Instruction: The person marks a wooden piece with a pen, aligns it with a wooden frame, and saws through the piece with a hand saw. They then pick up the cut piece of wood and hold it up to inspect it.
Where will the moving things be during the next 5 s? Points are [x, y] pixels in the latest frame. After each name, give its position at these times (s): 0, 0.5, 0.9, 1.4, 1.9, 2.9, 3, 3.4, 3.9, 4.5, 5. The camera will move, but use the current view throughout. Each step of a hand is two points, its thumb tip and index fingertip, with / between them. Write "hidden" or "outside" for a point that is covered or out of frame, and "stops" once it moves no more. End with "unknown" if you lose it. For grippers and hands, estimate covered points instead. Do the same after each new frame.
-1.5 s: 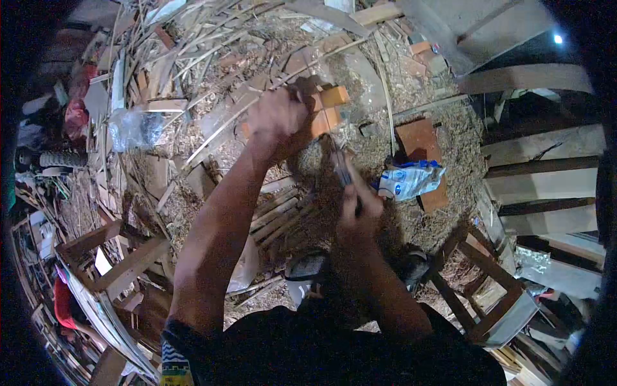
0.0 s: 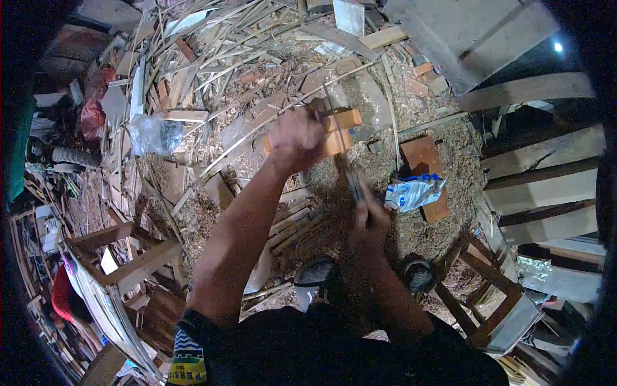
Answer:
hand saw: [346, 158] [350, 157] [358, 164] [399, 137] [433, 143] [448, 153] stops
short orange-brown wooden piece: [323, 124] [322, 121] [325, 125] [327, 119] [328, 124] [477, 78] [472, 79] [515, 67] hidden hidden hidden
left hand: [318, 130]/[311, 120] [323, 119]/[309, 116] [326, 140]/[315, 115] [324, 139]/[321, 109] [319, 136]/[317, 117] [447, 79]/[441, 38] [438, 77]/[430, 40] [470, 57]/[446, 9] unknown
right hand: [363, 200]/[361, 180] [372, 196]/[370, 178] [393, 207]/[386, 186] [418, 192]/[419, 173] [439, 179]/[445, 159] [518, 86]/[507, 71] [515, 93]/[504, 79] [556, 88]/[541, 69] unknown

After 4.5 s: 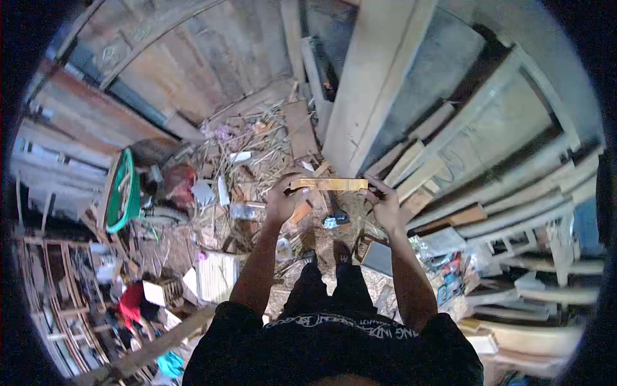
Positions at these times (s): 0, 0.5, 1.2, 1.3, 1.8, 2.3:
short orange-brown wooden piece: [329, 183] [398, 220] [439, 290] [446, 303] [455, 370] outside
left hand: [302, 187]/[299, 174] [373, 203]/[375, 188] [432, 261]/[437, 254] [444, 272]/[448, 266] [468, 347]/[472, 344] [454, 374]/[458, 373]
right hand: [364, 190]/[364, 175] [429, 241]/[436, 229] [449, 318]/[457, 309] [452, 331]/[460, 323] outside outside

